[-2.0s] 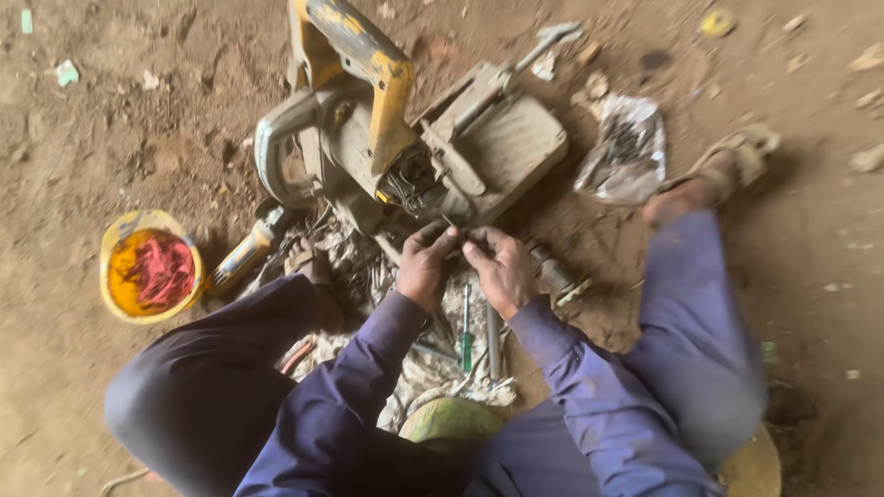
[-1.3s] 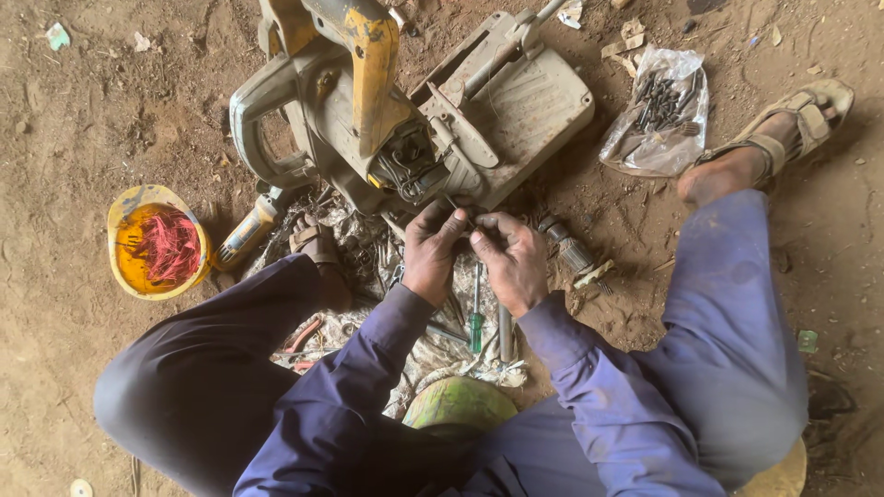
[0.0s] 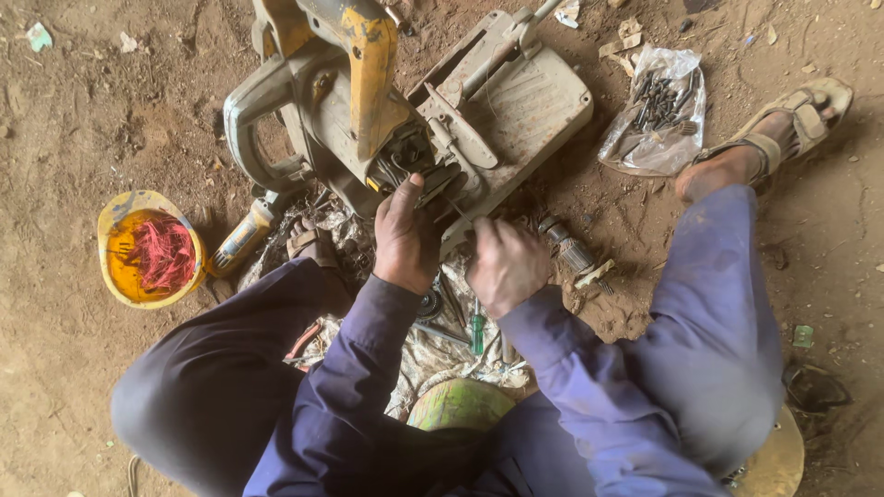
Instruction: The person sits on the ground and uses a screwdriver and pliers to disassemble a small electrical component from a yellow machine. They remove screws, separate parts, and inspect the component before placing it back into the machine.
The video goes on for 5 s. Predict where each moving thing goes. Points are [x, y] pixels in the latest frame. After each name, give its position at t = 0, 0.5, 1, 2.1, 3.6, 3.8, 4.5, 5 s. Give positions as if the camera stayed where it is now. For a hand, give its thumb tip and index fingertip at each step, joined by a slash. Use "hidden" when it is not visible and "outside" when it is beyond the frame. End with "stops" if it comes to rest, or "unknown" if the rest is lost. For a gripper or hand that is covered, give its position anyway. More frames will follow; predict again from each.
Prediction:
orange-handled screwdriver: [465, 219] [467, 216] [481, 231] [493, 225] [474, 210] [469, 214] stops
small grey and red electrical component: [431, 196] [458, 227] [462, 230] [460, 215] [444, 202] [439, 204] [447, 211] [441, 212]
left hand: [413, 176]/[436, 169] [470, 219]/[477, 220] [465, 204]/[469, 210] [485, 216]/[481, 209] [471, 212]/[466, 192] [461, 214]/[459, 190] [470, 223]/[470, 200] [465, 217]/[460, 204]
right hand: [489, 226]/[486, 217] [487, 217]/[490, 212] [492, 239]/[479, 247] [507, 230]/[511, 231] [483, 229]/[495, 225] [490, 227]/[485, 251] [493, 235]/[490, 254] [494, 234]/[486, 256]

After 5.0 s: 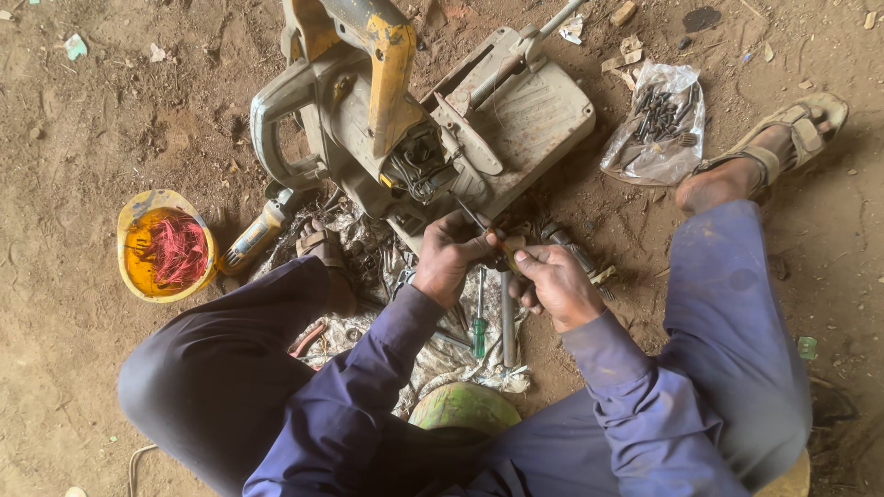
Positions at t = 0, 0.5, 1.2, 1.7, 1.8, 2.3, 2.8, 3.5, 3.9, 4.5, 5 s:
orange-handled screwdriver: [495, 237] [497, 235] [494, 235] [497, 234] [499, 233] [499, 236] [498, 239] [494, 240] [502, 239] [527, 214] [495, 209]
small grey and red electrical component: [471, 232] [473, 231] [471, 229] [472, 226] [473, 225] [473, 228] [472, 226] [471, 225] [468, 225] [467, 226] [449, 215]
left hand: [493, 237]/[488, 225] [494, 230]/[491, 222] [487, 221]/[487, 211] [491, 233]/[489, 207] [492, 233]/[490, 209] [495, 241]/[491, 216] [491, 239]/[490, 212] [490, 240]/[487, 211] [456, 198]/[466, 196] [457, 210]/[466, 211] [455, 234]/[442, 238]
right hand: [517, 253]/[509, 272] [519, 249]/[512, 258] [508, 250]/[516, 245] [519, 247]/[512, 263] [519, 248]/[518, 251] [512, 253]/[506, 263] [517, 253]/[509, 261] [514, 248]/[508, 255] [510, 256]/[524, 246] [503, 222]/[501, 207] [455, 212]/[453, 202]

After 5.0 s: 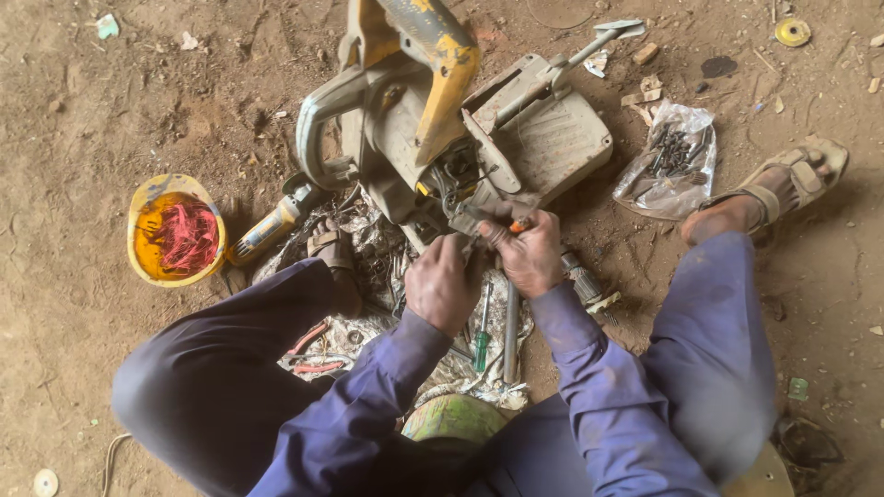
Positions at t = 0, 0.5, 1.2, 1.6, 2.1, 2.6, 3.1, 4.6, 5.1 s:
orange-handled screwdriver: [519, 225] [521, 229] [521, 229] [521, 228] [518, 228] [521, 229] [563, 264] [541, 239] [536, 233]
small grey and red electrical component: [472, 226] [467, 227] [465, 224] [464, 222] [464, 230] [469, 232] [511, 252] [492, 223] [491, 231]
left hand: [476, 246]/[462, 249] [471, 243]/[463, 253] [466, 250]/[457, 244] [465, 238]/[456, 259] [460, 253]/[465, 267] [464, 253]/[464, 255] [490, 284]/[501, 253] [480, 232]/[478, 226] [483, 242]/[487, 218]
right hand: [479, 224]/[477, 214] [480, 225]/[479, 211] [478, 223]/[476, 207] [479, 222]/[478, 206] [476, 226]/[468, 212] [496, 219]/[484, 205] [528, 277]/[522, 233] [508, 229]/[517, 203] [505, 225]/[498, 222]

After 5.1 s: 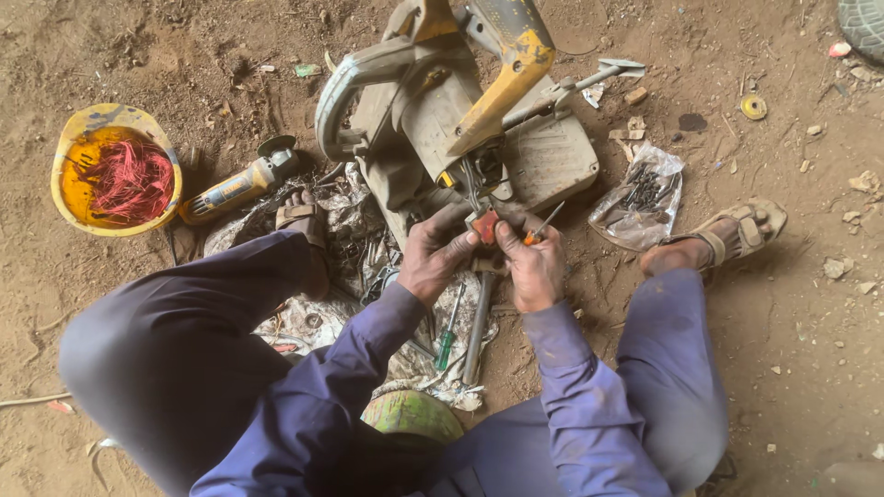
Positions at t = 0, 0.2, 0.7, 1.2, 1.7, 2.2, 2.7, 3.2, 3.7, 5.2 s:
orange-handled screwdriver: [533, 236] [536, 240] [530, 253] [545, 256] [539, 257] [536, 293] [531, 296] [549, 272] [482, 296] hidden
small grey and red electrical component: [485, 226] [484, 230] [486, 230] [491, 234] [476, 230] [485, 241] [492, 240] [484, 238] [453, 235] hidden
left hand: [475, 236]/[481, 211] [477, 237]/[484, 218] [482, 245]/[480, 212] [483, 240]/[486, 224] [486, 244]/[473, 213] [479, 239]/[493, 231] [486, 247]/[494, 224] [482, 241]/[487, 215] [465, 242]/[453, 227] [210, 307]/[202, 306]
right hand: [502, 222]/[493, 218] [501, 233]/[492, 223] [508, 242]/[504, 226] [536, 264]/[530, 253] [531, 266]/[525, 253] [535, 299]/[532, 278] [528, 298]/[525, 278] [551, 282]/[545, 266] [484, 298]/[488, 296] [487, 329]/[496, 313]

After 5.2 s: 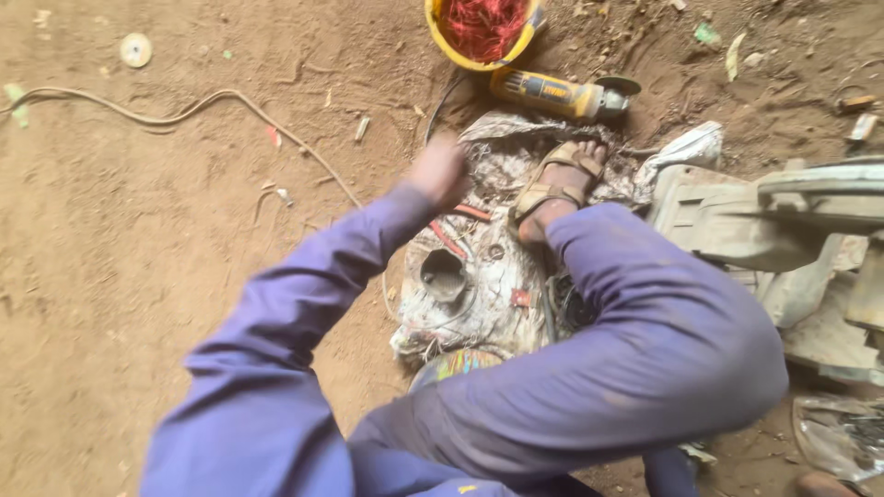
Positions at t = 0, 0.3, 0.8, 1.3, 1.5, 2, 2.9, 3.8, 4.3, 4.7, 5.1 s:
small grey and red electrical component: hidden hidden hidden outside outside [858, 290] [867, 298] [806, 284] [871, 354] [883, 382] outside
red-handled pliers: [453, 225] [467, 212] [417, 204] [833, 190] [877, 466] [854, 428] outside [692, 342] [694, 369] [767, 372] [795, 375]
left hand: [474, 164]/[473, 158] [454, 213]/[466, 187] [404, 211]/[410, 180] [798, 238]/[828, 214] [880, 386]/[869, 356] [870, 314]/[860, 275] [871, 301]/[848, 306] [807, 287]/[806, 288] [859, 355]/[861, 336] [855, 413]/outside [875, 422]/outside
right hand: [620, 380]/[635, 372] [624, 385]/[636, 379] [629, 363]/[634, 350] outside outside outside/[841, 495] outside [683, 353]/[672, 343] [696, 374]/[693, 367] [742, 396]/[750, 378] [750, 395]/[743, 380]

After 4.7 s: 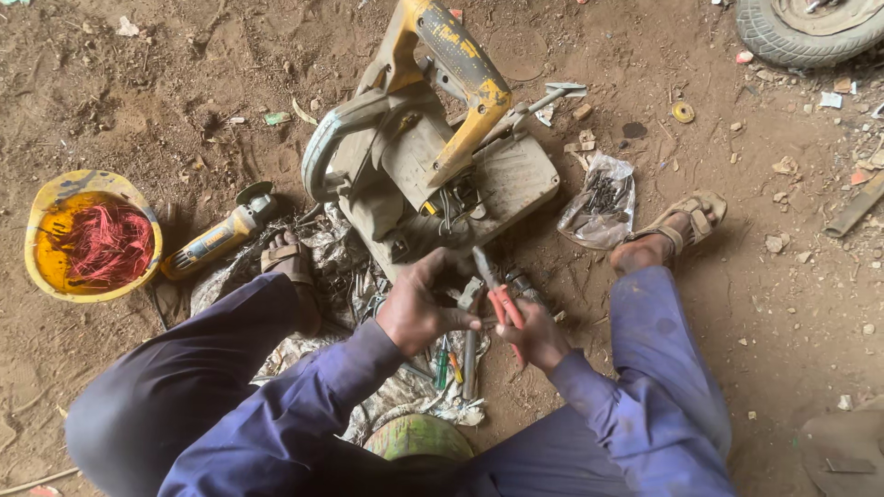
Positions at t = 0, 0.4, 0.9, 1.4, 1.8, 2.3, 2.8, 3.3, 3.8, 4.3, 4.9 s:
small grey and red electrical component: [470, 297] [478, 299] [474, 292] [408, 286] [400, 280] [399, 281] [397, 271] stops
red-handled pliers: [500, 298] [511, 284] [509, 287] [514, 341] [536, 353] stops
hammer with grey handle: [471, 349] [471, 349] [471, 349] [471, 349] [471, 349] [482, 319] [457, 304] [463, 289] [454, 290] [459, 293] [473, 293]
left hand: [480, 325]/[470, 285] [489, 320]/[481, 270] [477, 306]/[475, 268] [413, 280]/[414, 273] [415, 272]/[408, 268] [402, 283]/[403, 270] [402, 278]/[404, 267] [400, 270]/[402, 263] stops
right hand: [502, 329]/[503, 307] [507, 321]/[500, 314] [519, 323]/[513, 320] [511, 347]/[522, 348] [467, 336]/[482, 331] [471, 319]/[493, 315] [450, 313]/[456, 331] [453, 291]/[462, 314] [443, 290]/[459, 312] [447, 292]/[457, 313] [455, 293]/[460, 312]

